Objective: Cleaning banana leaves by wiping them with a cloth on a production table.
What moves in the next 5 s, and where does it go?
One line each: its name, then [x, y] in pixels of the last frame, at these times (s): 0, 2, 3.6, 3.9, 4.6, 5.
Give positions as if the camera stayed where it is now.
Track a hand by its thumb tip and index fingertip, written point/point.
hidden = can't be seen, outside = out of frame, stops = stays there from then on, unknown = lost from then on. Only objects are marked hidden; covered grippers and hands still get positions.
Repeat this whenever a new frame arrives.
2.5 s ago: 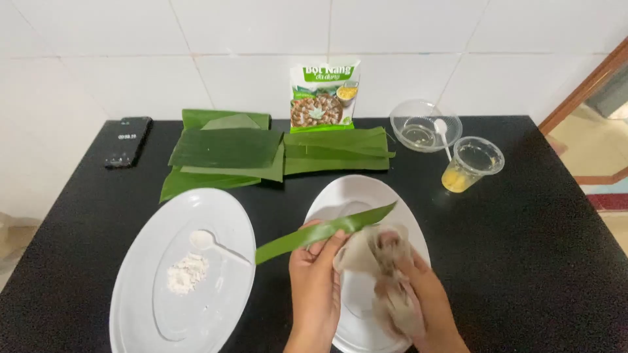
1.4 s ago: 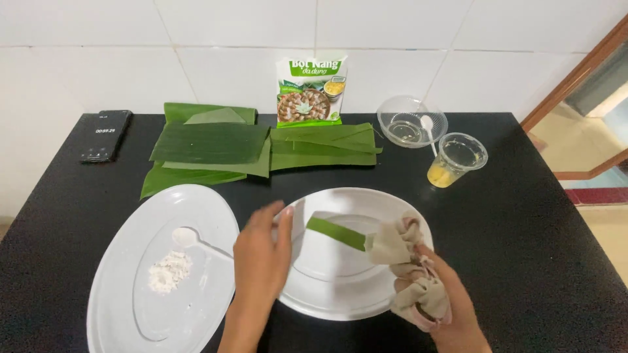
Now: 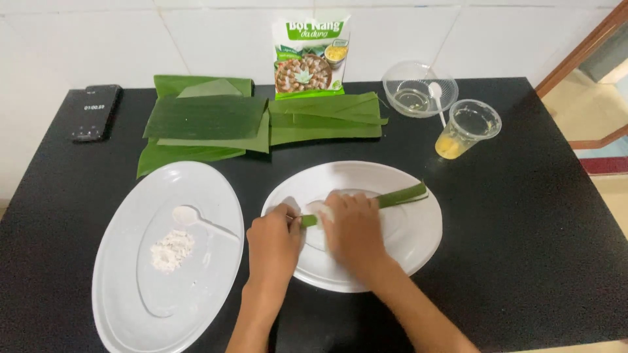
narrow banana leaf strip: [361, 205] [332, 222] [333, 220] [332, 220] [328, 222] [334, 220]
beige cloth: [329, 216] [365, 222] [365, 222] [365, 222] [365, 222] [361, 214]
left hand: [297, 222]/[296, 219] [272, 220]/[274, 221] [276, 221]/[273, 217] [270, 220]/[274, 220] [271, 224]/[268, 221] [279, 221]/[278, 217]

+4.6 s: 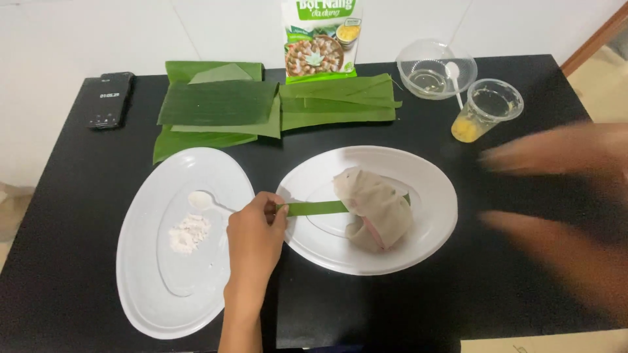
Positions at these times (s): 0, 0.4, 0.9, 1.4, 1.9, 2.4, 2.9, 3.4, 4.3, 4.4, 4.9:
narrow banana leaf strip: [341, 207] [347, 206] [357, 198] [371, 199] [363, 203] [359, 202] [325, 181] [344, 198] [336, 180] [344, 159] [345, 142]
beige cloth: [375, 207] [374, 199] [386, 200] [411, 190] [406, 197] [403, 207] [443, 193] [478, 201] [408, 216] [407, 214] [365, 210]
left hand: [284, 210]/[281, 206] [292, 206]/[291, 202] [297, 201]/[297, 193] [337, 207]/[339, 196] [318, 212]/[314, 202] [303, 209]/[304, 201] [352, 240]/[356, 231] [328, 204]/[334, 190] [320, 183]/[325, 184] [306, 159]/[309, 161] [334, 125]/[331, 116]
right hand: [512, 213]/[510, 152] [384, 194]/[379, 181] [396, 197]/[391, 184] [436, 190]/[443, 170] [421, 191]/[409, 186] [412, 194]/[404, 196] [446, 188]/[442, 167] [490, 189]/[496, 163] [411, 202]/[407, 194] [413, 197]/[410, 187] [360, 198]/[366, 185]

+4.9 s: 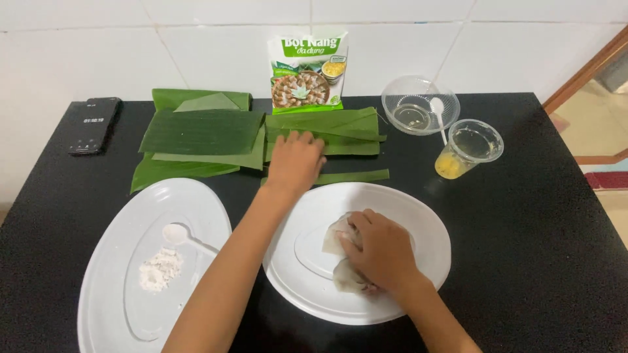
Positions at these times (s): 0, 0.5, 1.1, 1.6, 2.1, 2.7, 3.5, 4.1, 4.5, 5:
beige cloth: [348, 251] [349, 251] [347, 252] [346, 252] [348, 252] [347, 252] [441, 296] [411, 270] [322, 258] [372, 254]
wide rectangular banana leaf: [326, 138] [326, 138] [326, 138] [326, 138] [323, 127] [312, 67] [299, 261] [338, 240] [374, 254] [373, 249]
left hand: [320, 160]/[317, 151] [305, 134]/[317, 128] [321, 145]/[322, 127] [300, 178]/[303, 177] [313, 139]/[325, 137] [293, 64]/[293, 57] [213, 233]/[270, 214] [281, 261]/[289, 242] [311, 243]/[304, 250] [305, 238]/[299, 248]
right hand: [343, 239]/[349, 224] [342, 234]/[349, 220] [341, 234]/[350, 221] [341, 235]/[350, 223] [343, 235]/[352, 225] [341, 238]/[351, 224] [455, 271]/[422, 254] [417, 246]/[413, 242] [326, 248]/[336, 224] [371, 222]/[369, 211]

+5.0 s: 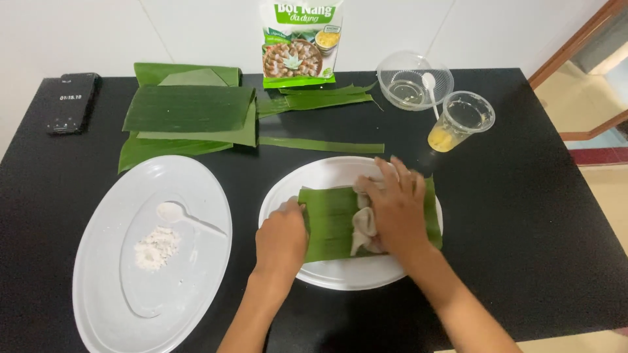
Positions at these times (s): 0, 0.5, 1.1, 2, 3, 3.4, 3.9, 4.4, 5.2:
beige cloth: [368, 224] [429, 192] [354, 228] [363, 235] [363, 243] [359, 232] [424, 189] [411, 205] [402, 197]
wide rectangular banana leaf: [368, 220] [323, 220] [375, 223] [342, 203] [367, 228] [364, 229] [357, 228] [324, 211] [332, 206]
left hand: [302, 210]/[296, 221] [257, 206]/[251, 223] [307, 209]/[302, 209] [288, 193]/[280, 203] [329, 268]/[315, 225] [336, 269]/[309, 224] [313, 245]/[316, 212] [315, 239]/[298, 208] [315, 231]/[300, 202]
right hand: [367, 192]/[364, 182] [464, 172]/[442, 146] [369, 245]/[343, 199] [352, 249]/[352, 224] [379, 218]/[368, 198] [369, 256]/[349, 201] [444, 170]/[416, 161] [422, 174]/[404, 179] [408, 211]/[396, 193]

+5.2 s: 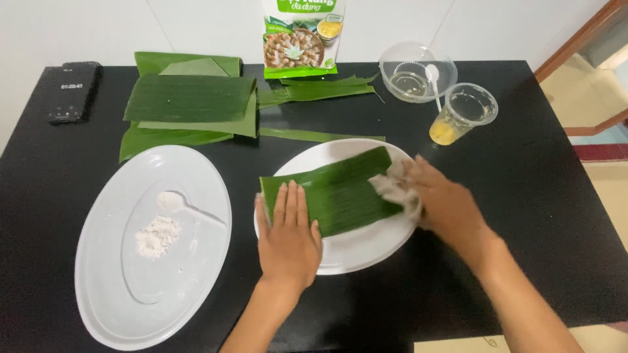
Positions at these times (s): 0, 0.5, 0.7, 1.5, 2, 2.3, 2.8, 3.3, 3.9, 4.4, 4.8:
beige cloth: [402, 188] [427, 186] [410, 192] [437, 217] [363, 204] [333, 211] [414, 190] [385, 207] [328, 201] [442, 184] [341, 201]
wide rectangular banana leaf: [332, 195] [325, 205] [317, 206] [317, 212] [331, 215] [337, 219] [330, 201] [329, 195] [331, 201] [329, 206] [337, 202]
left hand: [314, 220]/[300, 191] [345, 201]/[324, 165] [339, 197]/[327, 170] [298, 229]/[276, 221] [306, 219]/[317, 191] [318, 235]/[307, 202] [321, 217]/[306, 183] [312, 210]/[302, 181] [314, 227]/[316, 206] [319, 219]/[312, 199] [317, 233]/[314, 224]
right hand: [408, 202]/[396, 184] [451, 174]/[434, 159] [418, 164]/[393, 164] [465, 206]/[438, 191] [378, 188]/[362, 166] [347, 223]/[322, 195] [417, 190]/[405, 162] [392, 225]/[382, 215] [338, 209]/[336, 193] [428, 181]/[434, 162] [357, 210]/[338, 195]

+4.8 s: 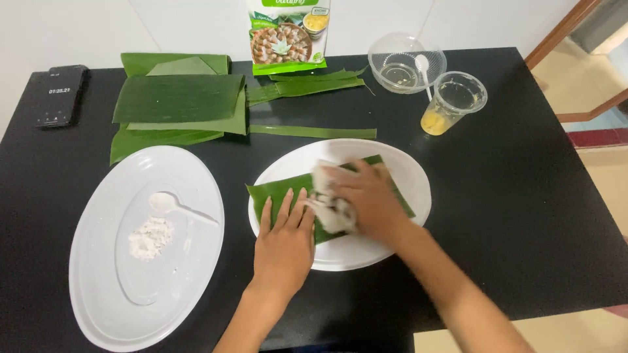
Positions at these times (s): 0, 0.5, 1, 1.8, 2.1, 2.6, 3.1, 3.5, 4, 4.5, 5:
beige cloth: [334, 199] [457, 182] [465, 200] [436, 204] [301, 202] [353, 202] [357, 201] [390, 183] [334, 201] [331, 200] [343, 196]
wide rectangular banana leaf: [329, 200] [325, 205] [313, 197] [329, 201] [367, 199] [358, 205] [295, 223] [245, 139] [337, 193] [333, 194] [216, 208]
left hand: [310, 232]/[307, 223] [344, 198]/[335, 170] [325, 142]/[314, 130] [274, 209]/[267, 186] [288, 224]/[292, 221] [289, 216]/[286, 209] [219, 234]/[204, 222] [179, 230]/[177, 228] [268, 217]/[287, 207] [262, 220]/[282, 206] [125, 244]/[136, 224]
right hand: [351, 207]/[330, 193] [479, 160]/[465, 146] [484, 172]/[477, 156] [435, 176]/[419, 165] [304, 210]/[291, 192] [361, 215]/[354, 196] [365, 209]/[359, 190] [411, 184]/[394, 157] [353, 181]/[340, 168] [335, 203]/[326, 186] [354, 191]/[342, 174]

